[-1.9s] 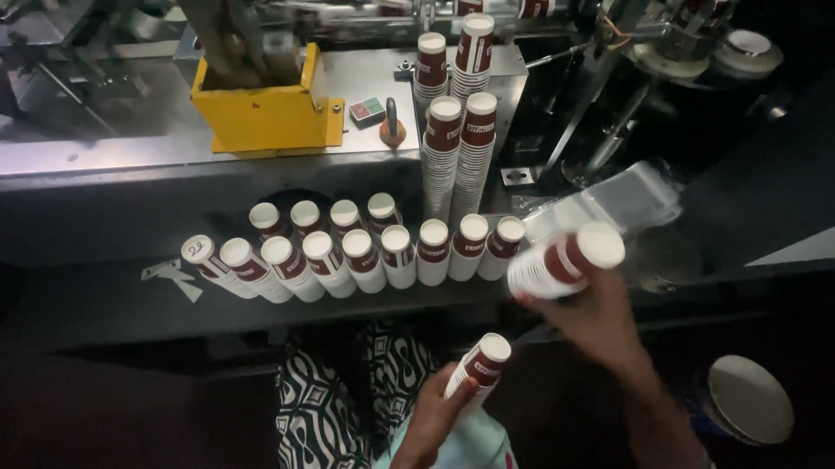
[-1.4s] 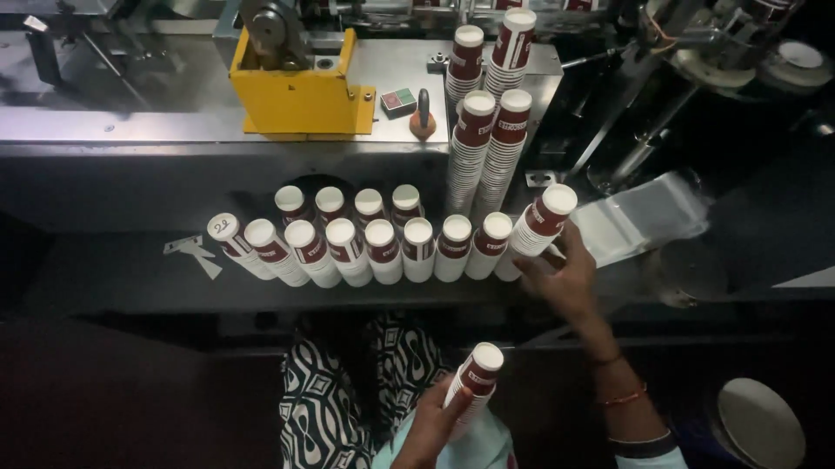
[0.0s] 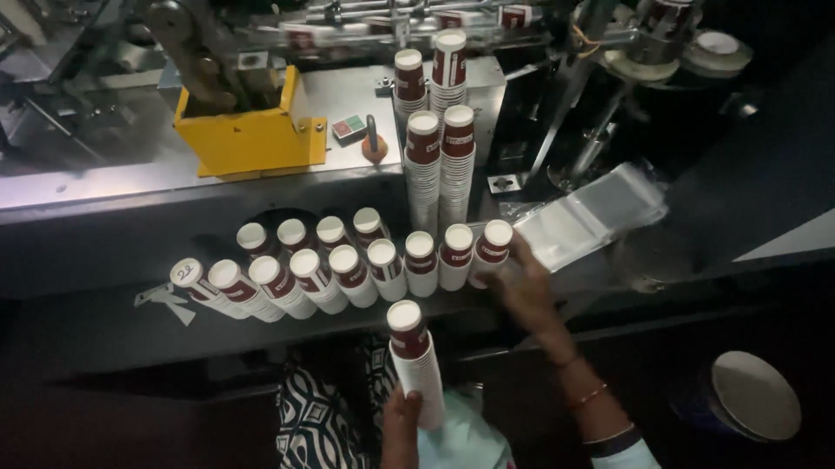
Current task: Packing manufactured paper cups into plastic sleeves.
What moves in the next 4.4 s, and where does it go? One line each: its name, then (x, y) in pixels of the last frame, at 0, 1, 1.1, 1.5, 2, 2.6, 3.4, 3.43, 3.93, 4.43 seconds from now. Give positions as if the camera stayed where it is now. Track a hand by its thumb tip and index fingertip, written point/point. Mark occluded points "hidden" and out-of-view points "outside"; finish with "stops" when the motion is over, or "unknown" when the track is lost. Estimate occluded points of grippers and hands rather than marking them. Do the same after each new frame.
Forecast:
stack of maroon and white paper cups: (415, 362) (405, 375) (406, 374) (412, 371) (470, 381) (445, 388) (454, 360) (454, 358) (401, 388) (393, 392)
stack of maroon and white paper cups: (489, 254) (520, 271) (522, 271) (493, 256) (484, 248) stops
stack of maroon and white paper cups: hidden hidden hidden hidden (534, 307) (523, 252) (492, 236) stops
left hand: (412, 389)/(423, 375) (401, 393)/(412, 385) (401, 395)/(411, 389) (412, 395)/(413, 383) (482, 398)/(463, 368) (462, 398)/(439, 378) (467, 377)/(451, 353) (467, 376)/(452, 350) (407, 393)/(407, 375) (394, 390)/(398, 384)
right hand: (489, 271)/(515, 230) (503, 294)/(529, 254) (508, 295)/(530, 256) (485, 289)/(507, 253) (495, 351)/(513, 314) (518, 271)/(546, 228) (551, 290)/(617, 249) (550, 304)/(618, 267) (444, 318)/(432, 302) (473, 289)/(476, 278)

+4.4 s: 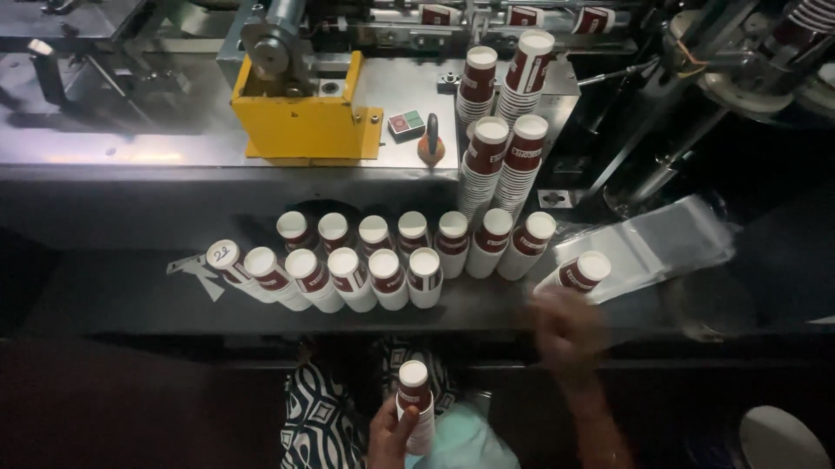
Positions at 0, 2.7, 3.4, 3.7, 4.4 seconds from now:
stack of maroon and white paper cups: (415, 404) (458, 278) stops
stack of maroon and white paper cups: (519, 164) (709, 99) (528, 387) (499, 379) (441, 386)
right hand: (512, 309)/(517, 299) (619, 193)/(645, 153) (514, 438)/(518, 346) (504, 410)/(514, 313) (463, 289)/(488, 242)

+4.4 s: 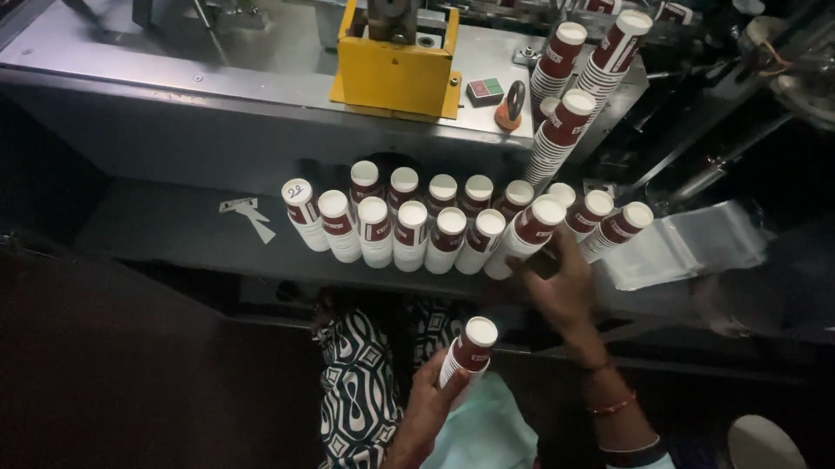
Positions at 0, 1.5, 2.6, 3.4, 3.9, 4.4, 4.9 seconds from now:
stack of maroon and white paper cups: (467, 354) (453, 371) (480, 354) (473, 361) (456, 369) stops
stack of maroon and white paper cups: (524, 237) (551, 250) (553, 249) (553, 249) (543, 251) (566, 236) (560, 271)
left hand: (468, 366)/(471, 352) (469, 383)/(448, 353) (490, 377)/(474, 340) (486, 376)/(471, 345) (467, 373)/(449, 352) (469, 369)/(445, 355) (469, 372)/(442, 358)
right hand: (508, 261)/(538, 219) (519, 281)/(547, 252) (501, 366)/(502, 316) (542, 289)/(561, 256) (519, 268)/(568, 233) (546, 264)/(572, 227) (540, 289)/(570, 259)

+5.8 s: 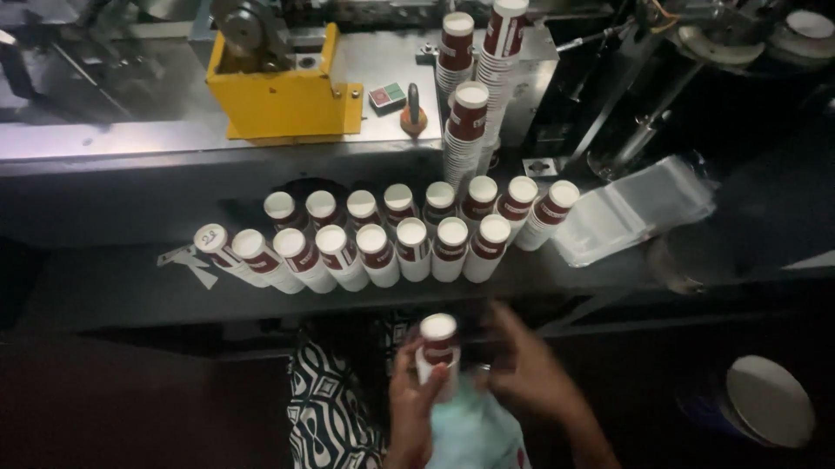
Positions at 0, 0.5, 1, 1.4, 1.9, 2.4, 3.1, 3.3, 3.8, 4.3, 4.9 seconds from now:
stack of maroon and white paper cups: (437, 354) (531, 259) (519, 256) (519, 256) (519, 256) (519, 256) hidden hidden hidden hidden hidden
stack of maroon and white paper cups: (500, 46) (500, 46) (500, 46) outside (467, 345) (477, 387) (463, 387) (460, 380) (485, 351) (567, 252) (566, 245)
stack of maroon and white paper cups: hidden hidden hidden hidden hidden (572, 280) (523, 236) (533, 227) (528, 242) stops
left hand: (442, 363)/(426, 338) (484, 393)/(481, 381) (465, 401)/(462, 402) (466, 395)/(465, 391) (472, 371)/(452, 331) (480, 387)/(486, 375) (460, 371)/(462, 363) (457, 371)/(461, 360) (482, 363)/(470, 336) (492, 378)/(484, 363) (482, 393)/(482, 383)
right hand: (481, 363)/(498, 300) (522, 279)/(546, 250) (499, 106)/(536, 31) (525, 70)/outside (475, 387)/(483, 336) (528, 316)/(549, 264) (511, 253)/(543, 200) (519, 245)/(547, 198) (482, 378)/(479, 333) (544, 274)/(569, 248) (557, 174)/(587, 130)

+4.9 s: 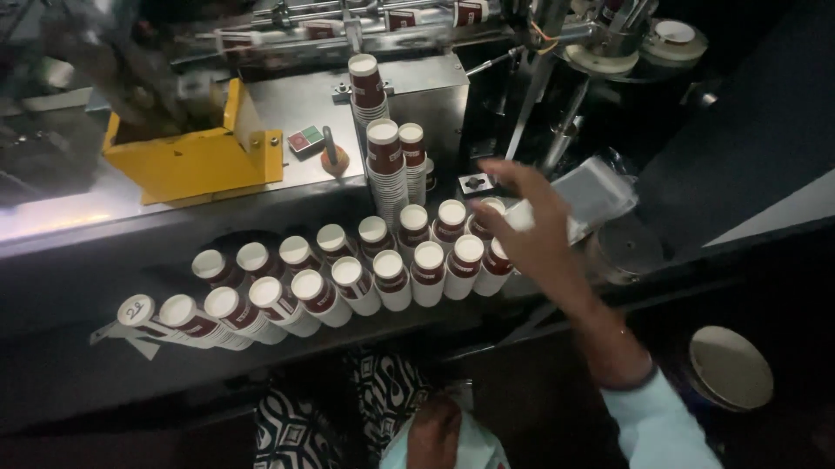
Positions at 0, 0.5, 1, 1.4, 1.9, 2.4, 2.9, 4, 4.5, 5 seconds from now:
stack of maroon and white paper cups: (494, 267) (494, 267) (494, 267) (495, 261) (496, 266) (496, 266) (496, 266) (496, 266) (496, 266) (504, 316)
clear plastic sleeve: hidden hidden hidden hidden hidden (552, 229) (607, 208) (437, 421) (463, 431) (503, 327)
left hand: (456, 419)/(454, 409) (456, 416)/(457, 406) (456, 416)/(455, 406) (448, 418)/(448, 407) (443, 416)/(441, 410) (446, 418)/(447, 412) (449, 414)/(451, 402) (436, 436)/(439, 419) (481, 439)/(473, 442) (481, 298)/(479, 290)
right hand: (476, 203)/(494, 162) (377, 154)/(380, 89) (496, 224)/(529, 179) (498, 276)/(521, 235) (513, 251)/(512, 244) (530, 230)/(542, 222) (618, 194)/(618, 184) (449, 398)/(456, 335) (479, 439)/(478, 443) (499, 259)/(502, 253)

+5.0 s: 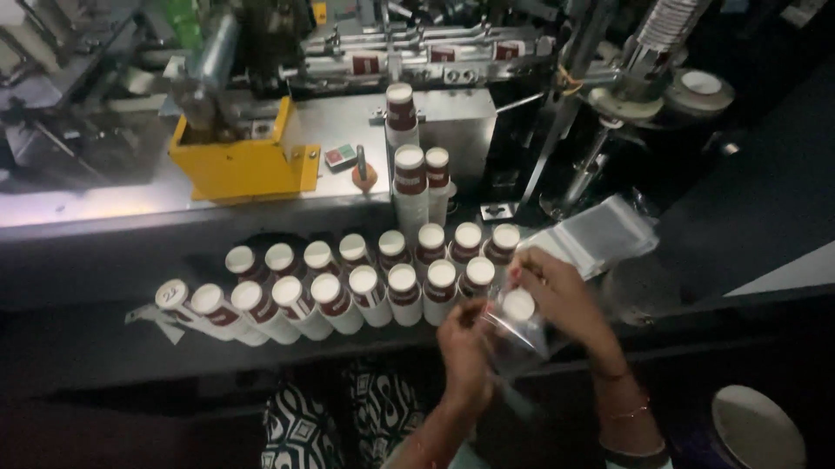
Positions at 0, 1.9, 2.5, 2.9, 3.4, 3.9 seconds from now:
clear plastic sleeve: hidden (595, 231) (421, 404) (438, 415) (449, 440) (487, 294)
left hand: (492, 305)/(490, 298) (263, 439)/(261, 421) (395, 402)/(394, 395) (416, 407)/(424, 389) (436, 420)/(434, 412) (475, 298)/(474, 297)
right hand: (513, 269)/(517, 264) (614, 221)/(614, 214) (437, 388)/(436, 363) (446, 408)/(441, 380) (456, 419)/(458, 416) (474, 287)/(483, 255)

